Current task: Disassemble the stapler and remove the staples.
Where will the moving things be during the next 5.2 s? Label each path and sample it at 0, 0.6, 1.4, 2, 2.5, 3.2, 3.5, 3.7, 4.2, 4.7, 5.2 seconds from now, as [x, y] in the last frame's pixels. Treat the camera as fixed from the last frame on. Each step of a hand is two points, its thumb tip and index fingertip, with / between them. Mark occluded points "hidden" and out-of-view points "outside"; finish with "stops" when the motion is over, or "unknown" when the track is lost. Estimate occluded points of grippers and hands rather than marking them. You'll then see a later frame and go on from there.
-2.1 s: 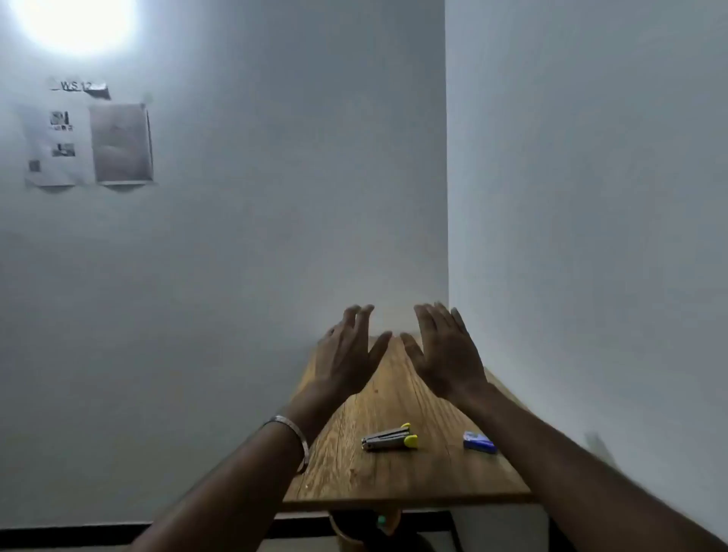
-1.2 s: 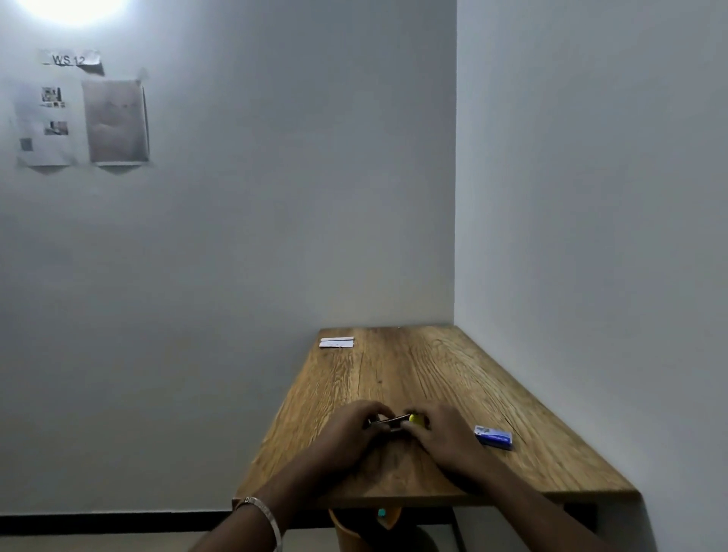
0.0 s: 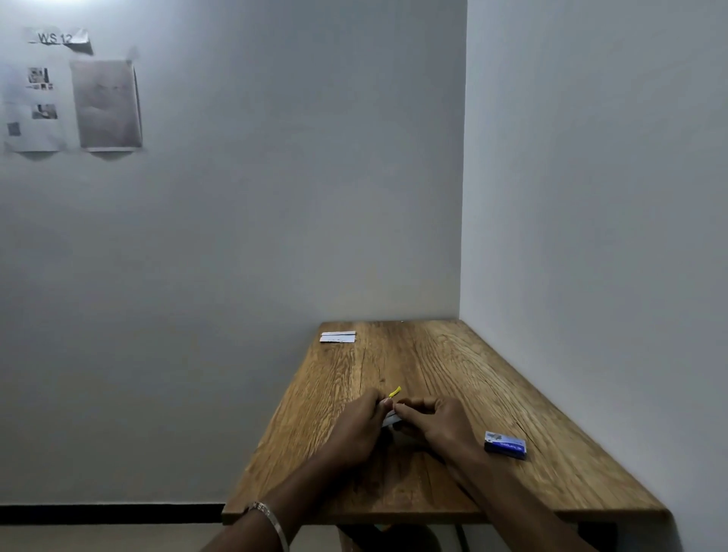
left hand: [388, 398]/[390, 409] [398, 403]/[396, 400] [397, 394]/[397, 410] [385, 393]/[374, 389] [397, 409]/[381, 396] [373, 406]/[365, 394] [370, 423]/[369, 415] [369, 423]/[370, 413] [371, 418]/[369, 404] [384, 420]/[385, 412] [385, 421]/[384, 413]
right hand: [395, 411]/[393, 407] [399, 407]/[404, 401] [401, 397]/[398, 401] [412, 395]/[412, 396] [412, 393]/[420, 390] [420, 398]/[423, 391] [416, 400]/[416, 394] [413, 400]/[413, 396] [414, 411]/[414, 406] [413, 411]/[411, 413] [402, 407]/[398, 400]

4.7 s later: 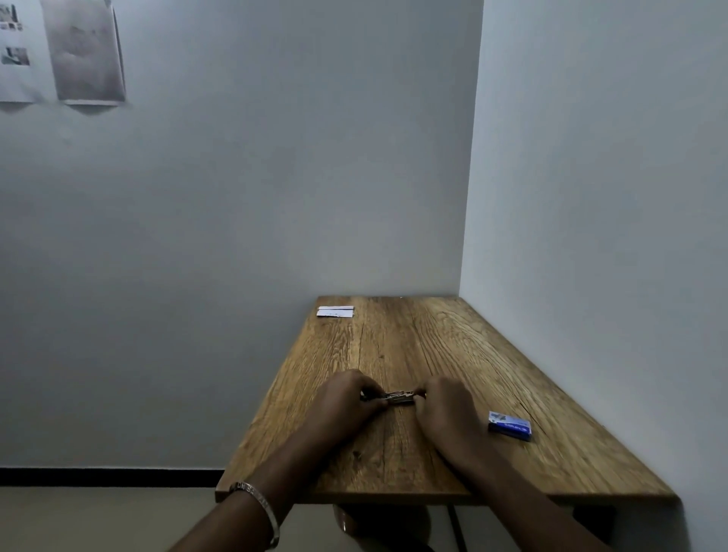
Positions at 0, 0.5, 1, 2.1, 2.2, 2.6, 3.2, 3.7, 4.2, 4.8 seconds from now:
metal stapler with yellow tips: [390, 398] [387, 395] [377, 392] [376, 396] [377, 396] [379, 394] [412, 361] [418, 357] [426, 365] [433, 356]
left hand: [384, 397]/[385, 389] [385, 398]/[385, 390] [380, 397]/[379, 374] [384, 402]/[382, 386] [384, 402]/[382, 386] [382, 398]/[382, 387] [387, 376]/[394, 372] [395, 373]/[398, 371] [393, 381]/[401, 378] [395, 372]/[399, 370]
right hand: [415, 389]/[412, 391] [404, 384]/[399, 377] [383, 387]/[374, 358] [413, 391]/[395, 385] [411, 392]/[392, 385] [428, 386]/[423, 372] [413, 374]/[395, 365] [420, 378]/[403, 367] [421, 376]/[404, 365] [423, 378]/[412, 371]

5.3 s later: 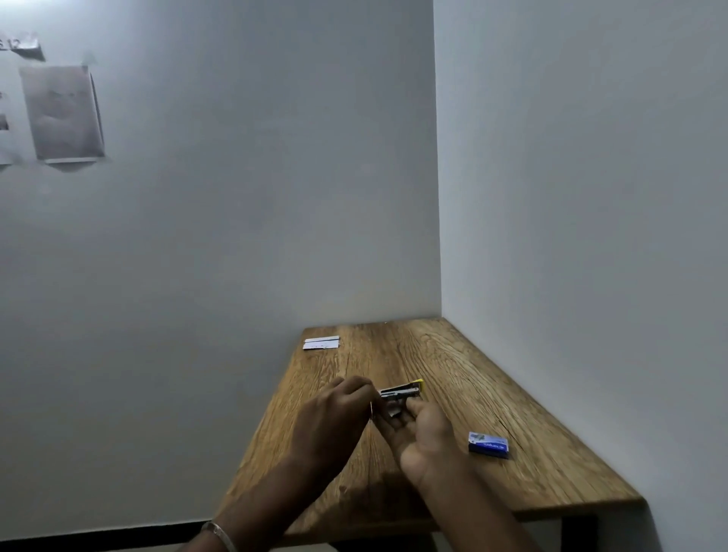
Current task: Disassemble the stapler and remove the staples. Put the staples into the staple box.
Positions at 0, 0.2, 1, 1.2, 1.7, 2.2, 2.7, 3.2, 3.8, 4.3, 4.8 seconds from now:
metal stapler with yellow tips: [387, 394] [380, 392] [381, 416] [382, 418] [380, 420] [363, 430] stops
blue staple box: [488, 445] [488, 445] [488, 445] [488, 445] [488, 445] [474, 444] [433, 452] [436, 450] [431, 454] stops
small strip of staples: [395, 412] [403, 418] [441, 416] [450, 415] [473, 414] [473, 414] [473, 414] [473, 414] [473, 414] hidden hidden
left hand: [375, 414]/[377, 404] [379, 402]/[377, 392] [374, 428]/[378, 417] [373, 431]/[377, 421] [373, 430]/[377, 420] [359, 405]/[348, 394] [407, 437]/[408, 426] [423, 445]/[420, 428] [421, 458]/[419, 435] stops
right hand: [400, 404]/[386, 394] [403, 422]/[390, 399] [470, 419]/[459, 401] [470, 419]/[462, 399] [478, 425]/[476, 408] [470, 446]/[462, 419] [427, 456]/[417, 417] [427, 463]/[417, 415] [461, 455]/[453, 435] [447, 447]/[449, 442] [444, 446]/[451, 441]

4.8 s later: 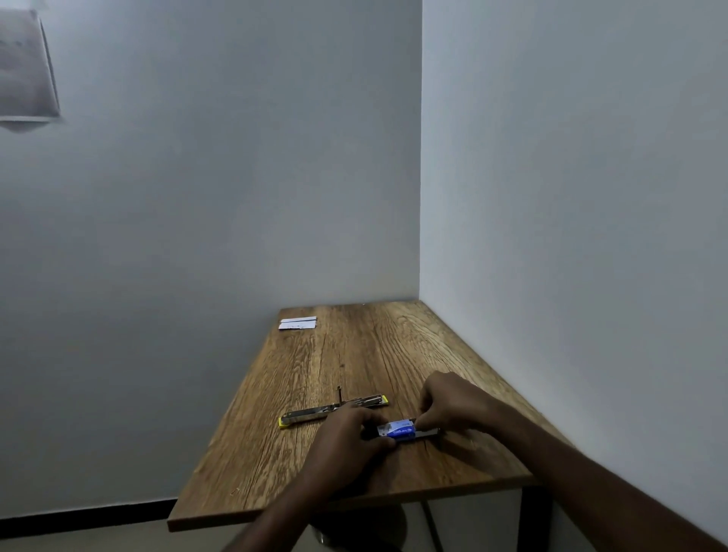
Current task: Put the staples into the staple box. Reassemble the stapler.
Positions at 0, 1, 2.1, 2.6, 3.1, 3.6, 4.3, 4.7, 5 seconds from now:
left hand: [393, 436]/[389, 411] [394, 435]/[389, 412] [393, 436]/[388, 412] [358, 401]/[358, 396] [333, 407]/[325, 386] [334, 410]/[327, 399] [333, 411]/[328, 400] [326, 405]/[327, 399] [326, 405]/[327, 398]
right hand: [415, 424]/[423, 419] [425, 402]/[413, 392] [425, 422]/[407, 408] [413, 387]/[406, 379] [360, 393]/[354, 387] [360, 399]/[353, 398] [372, 390]/[356, 389] [383, 397]/[355, 403] [395, 396]/[366, 399]

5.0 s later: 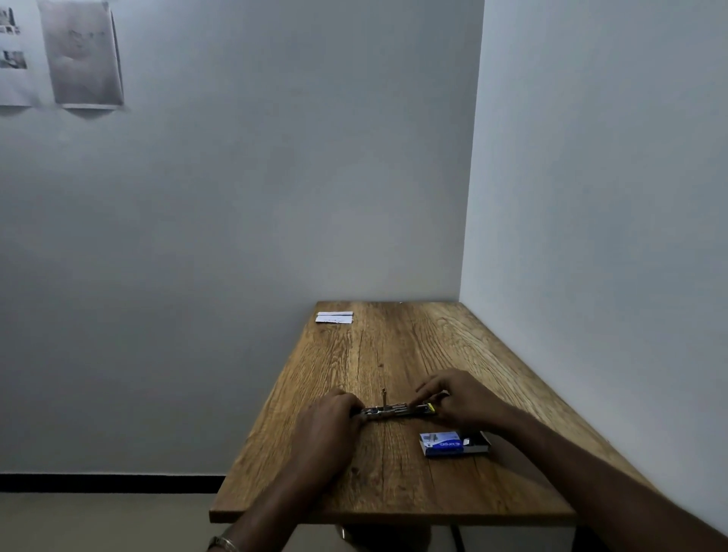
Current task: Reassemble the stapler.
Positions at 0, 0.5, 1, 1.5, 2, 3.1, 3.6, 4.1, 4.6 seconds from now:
metal stapler with yellow tips: [374, 412] [375, 412] [374, 412] [372, 413] [373, 412] [374, 412] [382, 403] [415, 399] [407, 394]
left hand: [368, 406]/[369, 399] [369, 406]/[368, 397] [368, 406]/[368, 400] [368, 407]/[368, 399] [367, 406]/[365, 399] [340, 415]/[334, 404] [381, 370]/[377, 347] [411, 390]/[415, 379] [411, 401]/[417, 388]
right hand: [439, 404]/[408, 404] [426, 383]/[413, 378] [385, 392]/[383, 384] [403, 401]/[402, 398] [411, 414]/[403, 403] [428, 410]/[422, 388] [429, 409]/[424, 388] [430, 406]/[421, 386] [426, 401]/[422, 380]

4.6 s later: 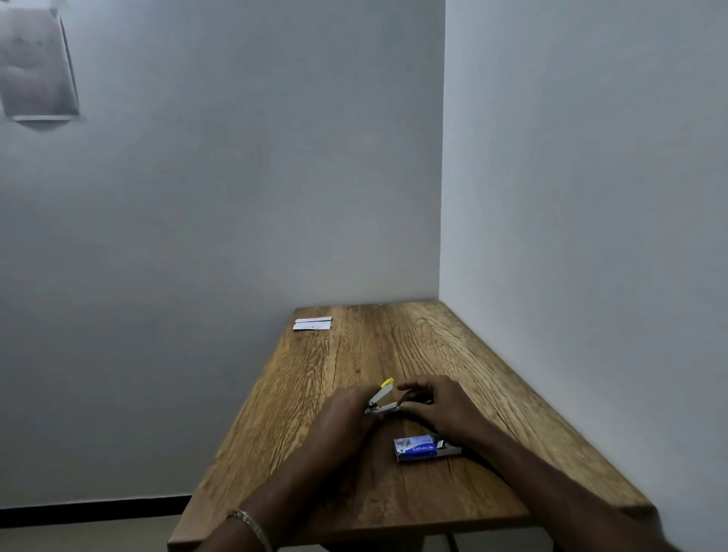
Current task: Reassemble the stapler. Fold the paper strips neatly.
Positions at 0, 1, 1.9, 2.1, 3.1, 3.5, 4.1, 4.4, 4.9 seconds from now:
metal stapler with yellow tips: [382, 399] [411, 373] [440, 371] [443, 365] [424, 413] [431, 415] stops
left hand: [384, 408]/[391, 394] [408, 388]/[420, 376] [368, 359]/[381, 372] [367, 360]/[380, 376] [370, 371]/[378, 381] [333, 364]/[328, 351] [313, 336]/[306, 328] [310, 329]/[302, 329] [314, 336]/[304, 342]
right hand: [401, 406]/[397, 384] [417, 356]/[395, 366] [441, 337]/[419, 352] [422, 350]/[418, 359] [412, 393]/[410, 375] [356, 370]/[356, 344] [321, 344]/[325, 327] [320, 336]/[325, 323] [323, 339]/[330, 342]

